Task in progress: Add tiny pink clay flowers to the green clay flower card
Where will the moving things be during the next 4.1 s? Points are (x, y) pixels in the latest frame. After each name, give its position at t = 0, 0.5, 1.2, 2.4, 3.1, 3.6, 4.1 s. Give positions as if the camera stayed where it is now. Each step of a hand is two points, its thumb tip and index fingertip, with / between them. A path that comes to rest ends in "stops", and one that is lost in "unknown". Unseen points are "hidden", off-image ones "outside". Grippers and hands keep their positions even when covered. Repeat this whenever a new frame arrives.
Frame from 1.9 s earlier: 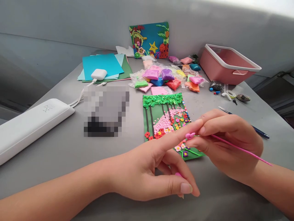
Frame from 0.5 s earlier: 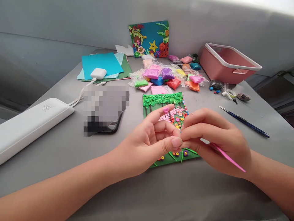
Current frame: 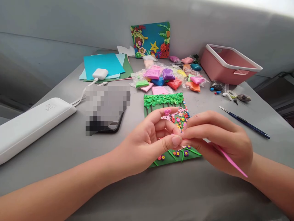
pink plastic sculpting tool: (221, 151) (227, 139) (228, 140) (233, 134) (223, 133) (228, 133) hidden
tiny pink clay flower: (168, 112) (165, 110) (164, 110) (168, 112) (183, 124) (182, 124) (178, 125)
left hand: (190, 139)/(180, 112) (190, 135)/(177, 111) (185, 130)/(176, 111) (185, 134)/(180, 111) (189, 158)/(196, 117) (188, 155)/(193, 117) (188, 149)/(188, 122)
right hand: (185, 137)/(183, 140) (185, 135)/(189, 139) (185, 138)/(192, 139) (190, 133)/(188, 136) (185, 127)/(192, 134) (187, 127)/(196, 133) unknown

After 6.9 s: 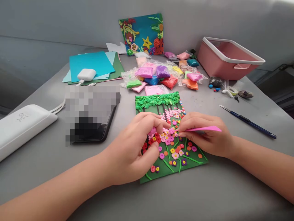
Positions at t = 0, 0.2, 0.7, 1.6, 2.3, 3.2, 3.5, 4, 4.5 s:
pink plastic sculpting tool: (198, 130) (197, 128) (196, 129) (199, 134) (199, 136) (228, 152) (223, 168) (226, 169) (237, 185)
lump of pink clay: hidden hidden hidden hidden hidden (168, 140) (175, 155) (169, 155) (171, 155)
left hand: (154, 143)/(162, 138) (154, 144)/(164, 138) (155, 147)/(165, 143) (152, 142)/(162, 137) (152, 141)/(161, 140) (170, 144)/(175, 115) (178, 160)/(181, 123) (181, 156)/(181, 130) (189, 168)/(177, 134)
right hand: (181, 133)/(180, 135) (180, 132)/(180, 135) (181, 133)/(181, 136) (185, 138)/(184, 145) (183, 140)/(182, 144) (195, 139)/(179, 134) (185, 155)/(174, 153) (189, 156)/(183, 160) (189, 155)/(180, 157)

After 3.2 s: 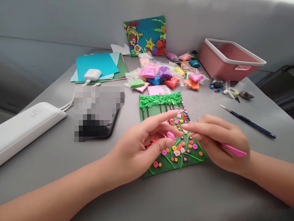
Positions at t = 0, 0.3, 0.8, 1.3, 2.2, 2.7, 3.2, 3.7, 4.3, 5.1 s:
pink plastic sculpting tool: (226, 146) (221, 160) (224, 161) (233, 174) (223, 137) (220, 146) (222, 147) (221, 153) (225, 152) (219, 147)
lump of pink clay: (170, 136) (177, 150) (172, 149) (174, 148) hidden hidden (168, 148) (169, 150) (171, 152) (172, 163)
left hand: (173, 139)/(178, 113) (180, 154)/(183, 121) (183, 149)/(183, 127) (190, 160)/(179, 130) (185, 151)/(174, 130) (183, 151)/(178, 132) (185, 152)/(183, 128) (183, 155)/(185, 128) (184, 158)/(185, 130) (181, 171)/(181, 170)
right hand: (196, 135)/(181, 130) (186, 149)/(176, 147) (190, 150)/(184, 153) (191, 150)/(182, 150) (194, 125)/(190, 126) (185, 140)/(192, 144) (191, 137)/(188, 140) (186, 142)/(185, 145) (189, 140)/(184, 143) (183, 145)/(180, 143)

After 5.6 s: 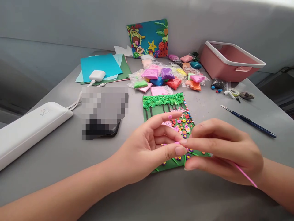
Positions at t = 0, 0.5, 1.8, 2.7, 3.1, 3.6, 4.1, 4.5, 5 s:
pink plastic sculpting tool: (237, 166) (220, 159) (230, 134) (253, 147) (235, 141) (229, 139) (233, 185) (243, 185) (240, 179)
lump of pink clay: (177, 144) hidden hidden (170, 168) (170, 172) (170, 171) (175, 154) (181, 154) (178, 150)
tiny pink clay flower: (170, 117) (172, 120) (156, 108) (184, 131) (188, 137) (190, 139) (176, 121) (178, 127) (177, 125)
left hand: (192, 152)/(183, 117) (192, 156)/(185, 122) (182, 137)/(167, 105) (197, 183)/(196, 125) (198, 195)/(203, 135) (191, 184)/(204, 135) (196, 168)/(185, 118) (199, 166)/(190, 129) (193, 159)/(191, 132)
right hand: (189, 159)/(183, 150) (192, 148)/(188, 154) (196, 126)/(194, 127) (197, 145)/(189, 144) (191, 140)/(201, 140) (188, 138)/(198, 139) (188, 161)/(181, 161) (192, 159)/(191, 159) (197, 151)/(191, 160)

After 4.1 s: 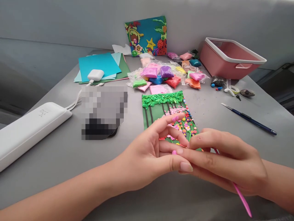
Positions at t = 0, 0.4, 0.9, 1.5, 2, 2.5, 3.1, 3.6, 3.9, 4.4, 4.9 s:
pink plastic sculpting tool: (233, 183) (243, 183) (241, 177) (234, 142) (232, 147) (230, 143) (232, 144) (229, 138) (227, 140) (225, 139) (234, 172)
lump of pink clay: (175, 153) (181, 152) (178, 149) (171, 141) (173, 139) (173, 142) (174, 143) (178, 155) (181, 163) (180, 164) (175, 146)
tiny pink clay flower: (175, 119) (178, 125) (177, 123) (168, 115) (170, 115) (171, 118) (172, 119) (181, 126) (187, 133) (189, 134) (172, 111)
left hand: (196, 166)/(184, 116) (198, 164)/(189, 128) (193, 158)/(191, 130) (191, 149)/(179, 117) (190, 146)/(181, 116) (189, 149)/(182, 120) (191, 149)/(183, 121) (193, 163)/(193, 124) (197, 176)/(200, 125) (192, 175)/(201, 123) (188, 156)/(180, 102)
right hand: (188, 159)/(181, 160) (191, 157)/(190, 157) (196, 150)/(191, 158) (196, 136)/(199, 142) (195, 140)/(192, 143) (190, 145)/(196, 147) (192, 141)/(193, 144) (189, 141)/(189, 142) (189, 138)/(197, 146) (189, 136)/(197, 145) (188, 158)/(183, 154)

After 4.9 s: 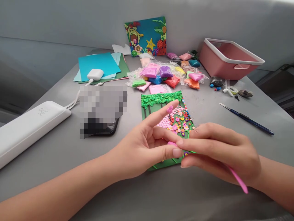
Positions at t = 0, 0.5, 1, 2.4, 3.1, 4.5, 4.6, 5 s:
pink plastic sculpting tool: (230, 169) (229, 167) (239, 144) (229, 141) (222, 132) (224, 146) (224, 146) (221, 145)
lump of pink clay: (172, 144) (176, 149) hidden (171, 147) (174, 157) stops
tiny pink clay flower: (170, 110) (172, 112) (171, 115) (172, 118) (178, 124) (181, 133) stops
left hand: (185, 154)/(178, 101) (186, 161)/(179, 105) (190, 154)/(182, 112) (188, 160)/(180, 119) (189, 171)/(191, 122) (191, 165)/(188, 133) (191, 165)/(187, 133) (192, 171)/(189, 136)
right hand: (185, 156)/(181, 152) (189, 150)/(183, 157) (201, 131)/(198, 135) (190, 139)/(195, 145) (186, 138)/(187, 137) unknown

